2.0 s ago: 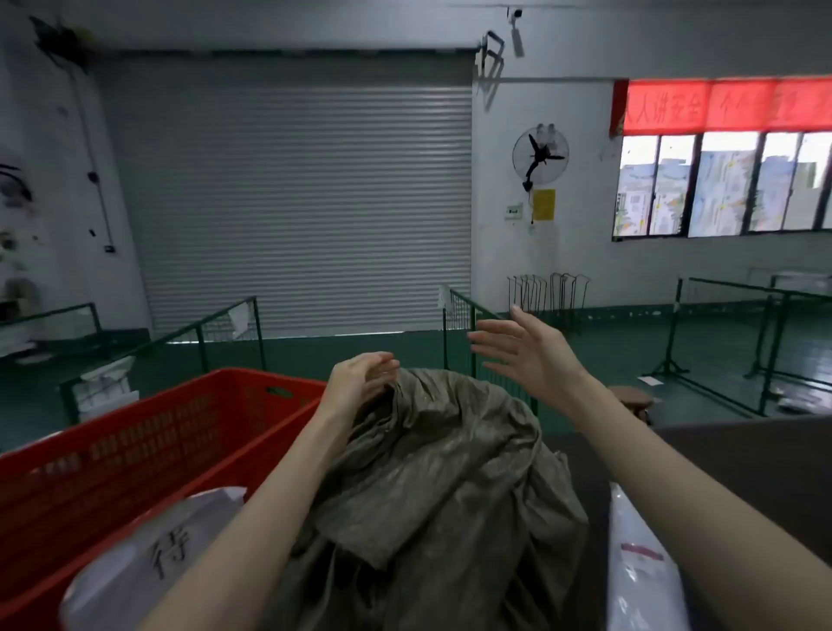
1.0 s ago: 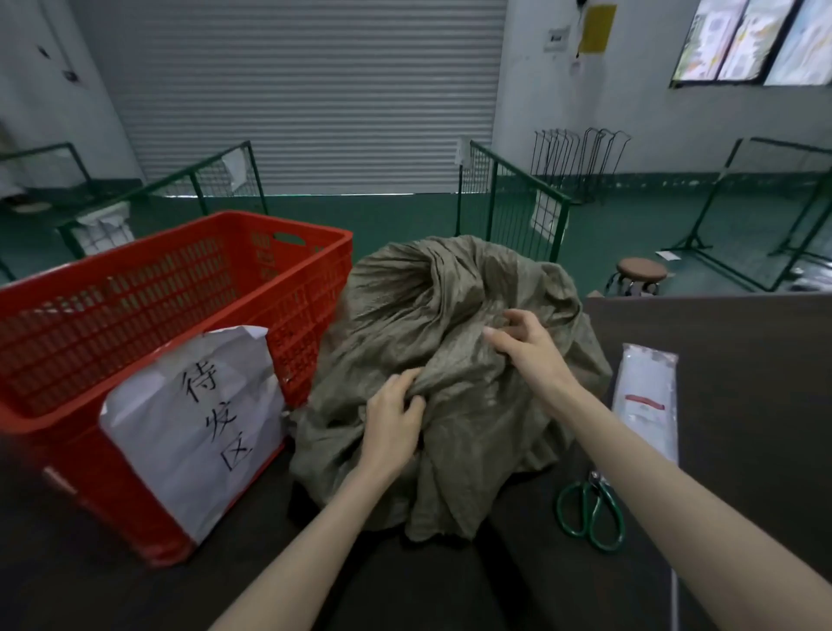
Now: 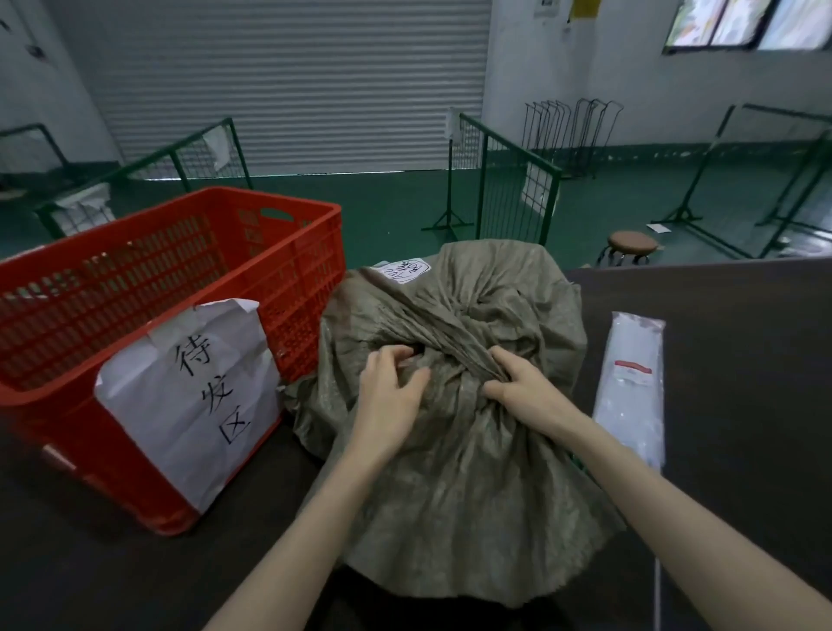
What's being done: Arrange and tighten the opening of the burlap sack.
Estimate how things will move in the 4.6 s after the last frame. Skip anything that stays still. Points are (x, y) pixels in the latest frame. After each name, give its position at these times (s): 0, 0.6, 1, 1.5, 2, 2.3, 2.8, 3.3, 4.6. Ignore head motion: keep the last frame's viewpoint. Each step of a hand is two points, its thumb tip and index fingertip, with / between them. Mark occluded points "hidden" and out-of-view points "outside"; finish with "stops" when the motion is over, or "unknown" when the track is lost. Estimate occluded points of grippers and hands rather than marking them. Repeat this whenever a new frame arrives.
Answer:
olive green woven sack: (452, 397) (472, 411) (471, 410) (468, 397) (475, 395) (472, 398) (475, 401) (467, 399) (467, 400)
left hand: (426, 367)/(415, 352) (480, 395)/(483, 412) (468, 424)/(481, 428) (466, 389)/(509, 399) (480, 375)/(512, 394) (477, 408)/(479, 408) (481, 385)/(512, 407) (495, 413)/(495, 416) (491, 392)/(506, 410)
right hand: (479, 392)/(464, 370) (492, 452)/(500, 437) (504, 430)/(497, 393) (493, 421)/(498, 368) (485, 463)/(460, 439) (495, 413)/(479, 401) (496, 412)/(501, 392) (493, 456)/(482, 454) (528, 379)/(514, 391)

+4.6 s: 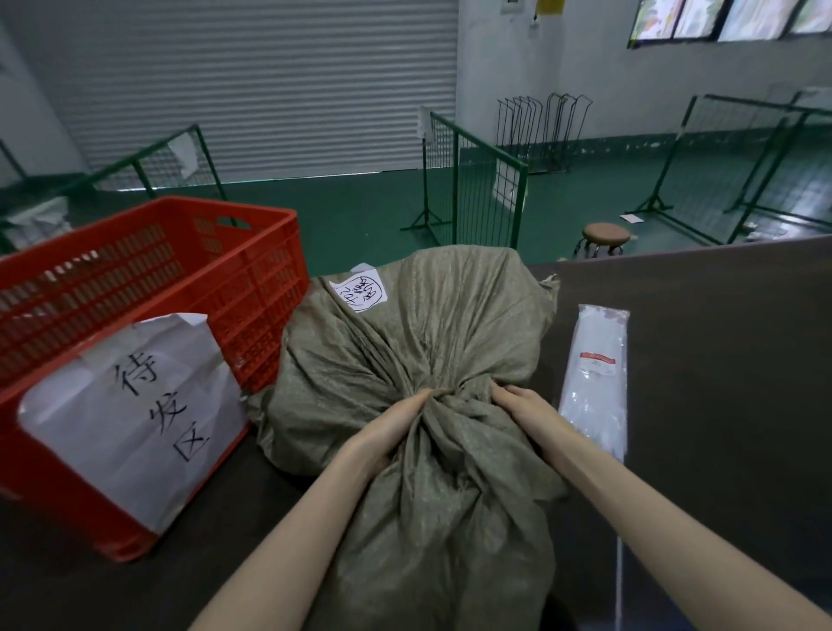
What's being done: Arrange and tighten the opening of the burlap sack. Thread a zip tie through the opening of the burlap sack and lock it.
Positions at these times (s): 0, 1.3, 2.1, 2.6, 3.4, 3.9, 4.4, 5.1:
olive green woven sack: (422, 403) (433, 386) (443, 353) (440, 346) (444, 362) (440, 377) (437, 379) (432, 392)
white zip tie: (619, 553) (619, 553) (619, 553) (619, 553) (619, 553) (619, 553) (629, 462) (621, 423)
left hand: (446, 394)/(462, 411) (488, 376)/(489, 392) (491, 356)/(493, 350) (499, 355)/(504, 353) (495, 375)/(499, 371) (492, 415)/(482, 383) (486, 423)/(484, 395) (471, 432)/(471, 402)
right hand: (480, 379)/(468, 391) (481, 450)/(478, 436) (505, 389)/(490, 390) (477, 392)/(500, 384) (560, 401)/(558, 391) (581, 449)/(590, 439) (618, 493)/(622, 482) (587, 457)/(583, 461)

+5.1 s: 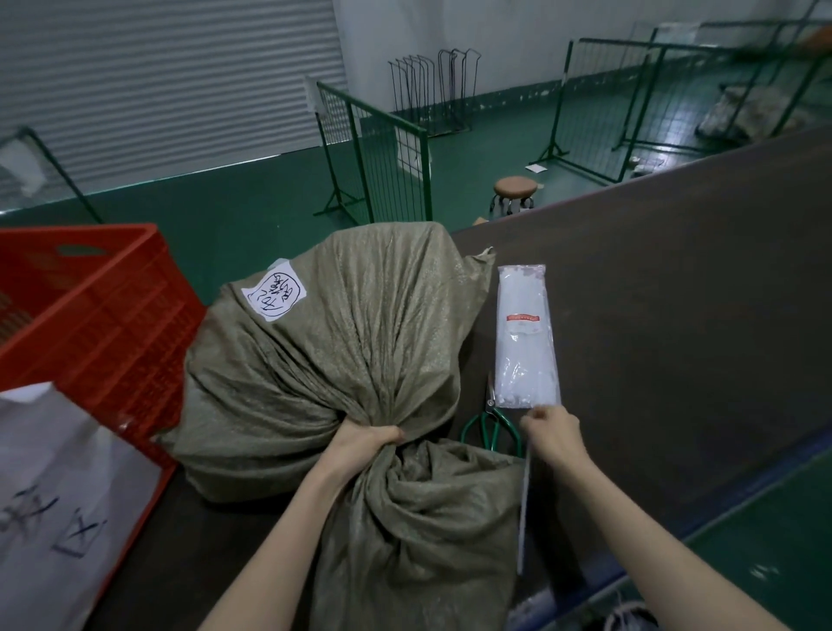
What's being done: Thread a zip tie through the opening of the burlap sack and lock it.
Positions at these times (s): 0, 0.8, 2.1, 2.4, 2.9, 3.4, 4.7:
white zip tie: (525, 488) (446, 361) (509, 417) (465, 424) (439, 457) hidden hidden
left hand: (407, 435)/(403, 402) (399, 438)/(402, 420) (402, 421)/(410, 412) (406, 417)/(419, 419) (386, 407)/(362, 412) (296, 454)/(293, 436) (302, 449)/(311, 432)
right hand: (526, 425)/(523, 431) (453, 363)/(439, 369) (490, 413)/(486, 423) (418, 436)/(413, 437) (377, 431)/(378, 450) (376, 445)/(382, 454) (364, 441)/(367, 454)

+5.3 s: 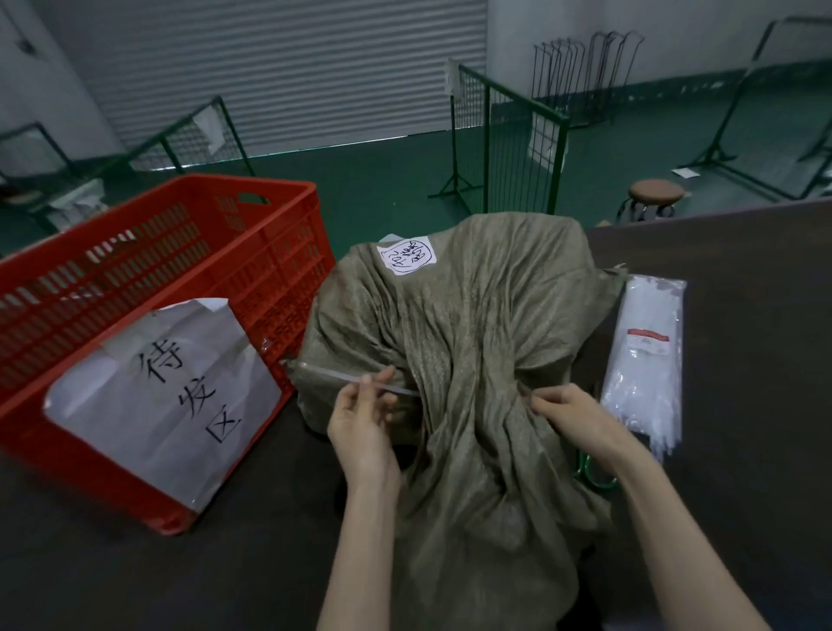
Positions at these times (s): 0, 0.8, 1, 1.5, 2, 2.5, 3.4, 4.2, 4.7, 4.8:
white zip tie: (403, 392) (473, 271) (478, 265) (499, 276) (479, 280) (488, 278) (488, 284) (489, 293) stops
left hand: (366, 378)/(377, 373) (472, 286)/(490, 299) (477, 283)/(489, 296) (493, 291)/(501, 304) (470, 283)/(478, 305) (474, 285)/(470, 308) (476, 290)/(474, 312) (481, 287)/(481, 316) (486, 293)/(487, 293) (493, 288)/(491, 292)
right hand: (515, 400)/(513, 421) (559, 305)/(561, 301) (555, 278)/(548, 277) (533, 252)/(525, 257) (495, 268)/(497, 271) (510, 264)/(511, 266) (504, 274)/(504, 278) (491, 299)/(499, 297) (507, 259)/(511, 279) (502, 258)/(515, 286)

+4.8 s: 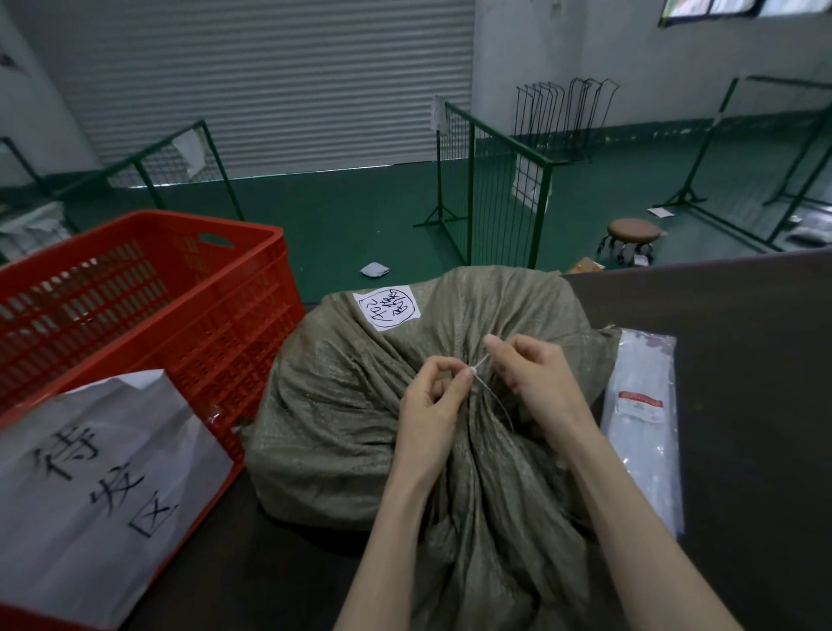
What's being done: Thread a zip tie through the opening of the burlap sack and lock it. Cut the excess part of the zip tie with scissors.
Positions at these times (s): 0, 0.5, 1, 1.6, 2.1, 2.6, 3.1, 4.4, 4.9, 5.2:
olive green woven sack: (433, 419) (433, 419) (435, 420) (436, 423) (438, 424) (436, 423) (426, 446) stops
white zip tie: (476, 371) (495, 370) (493, 359) (485, 368) (488, 366) (488, 368) (385, 357) (297, 445) (289, 412) (294, 399)
green-handled scissors: hidden hidden hidden hidden hidden hidden hidden (582, 524) (631, 455) (588, 459)
left hand: (475, 370)/(472, 375) (489, 372)/(485, 381) (479, 397)/(473, 397) (474, 421)/(467, 413) (472, 419)/(468, 419) (493, 404)/(487, 407) (455, 404)/(459, 414) (371, 449)/(383, 454) (377, 435)/(389, 441) (362, 415)/(373, 425)
right hand: (486, 335)/(500, 369) (506, 331)/(518, 360) (547, 268)/(548, 299) (550, 244)/(539, 279) (561, 238)/(553, 280) (570, 227)/(567, 265) (592, 433)/(590, 432) (573, 539)/(585, 547) (591, 464)/(611, 462) (519, 466)/(549, 460)

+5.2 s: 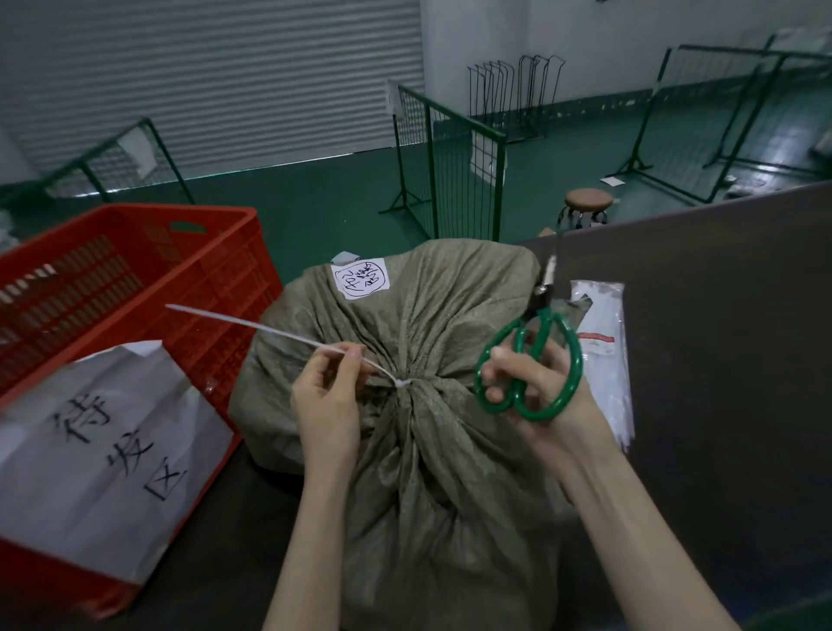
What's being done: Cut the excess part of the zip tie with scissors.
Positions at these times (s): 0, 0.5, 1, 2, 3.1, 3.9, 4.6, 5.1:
white zip tie: (293, 337) (286, 343) (281, 358) (284, 362) (435, 356) (488, 382) (671, 451) outside
green-handled scissors: (534, 345) (411, 456) (417, 445) (428, 442) (604, 429) (602, 453) stops
left hand: (353, 348)/(363, 352) (312, 340)/(325, 340) (309, 354)/(325, 346) (294, 358)/(313, 355) (454, 353)/(468, 352) (511, 383)/(525, 385) (647, 470)/(656, 457) (723, 552)/(747, 554)
right hand: (483, 360)/(506, 352) (422, 405)/(387, 491) (425, 394)/(378, 462) (410, 433)/(417, 466) (606, 456)/(618, 439) (591, 395)/(583, 374) (805, 464)/(790, 461) outside

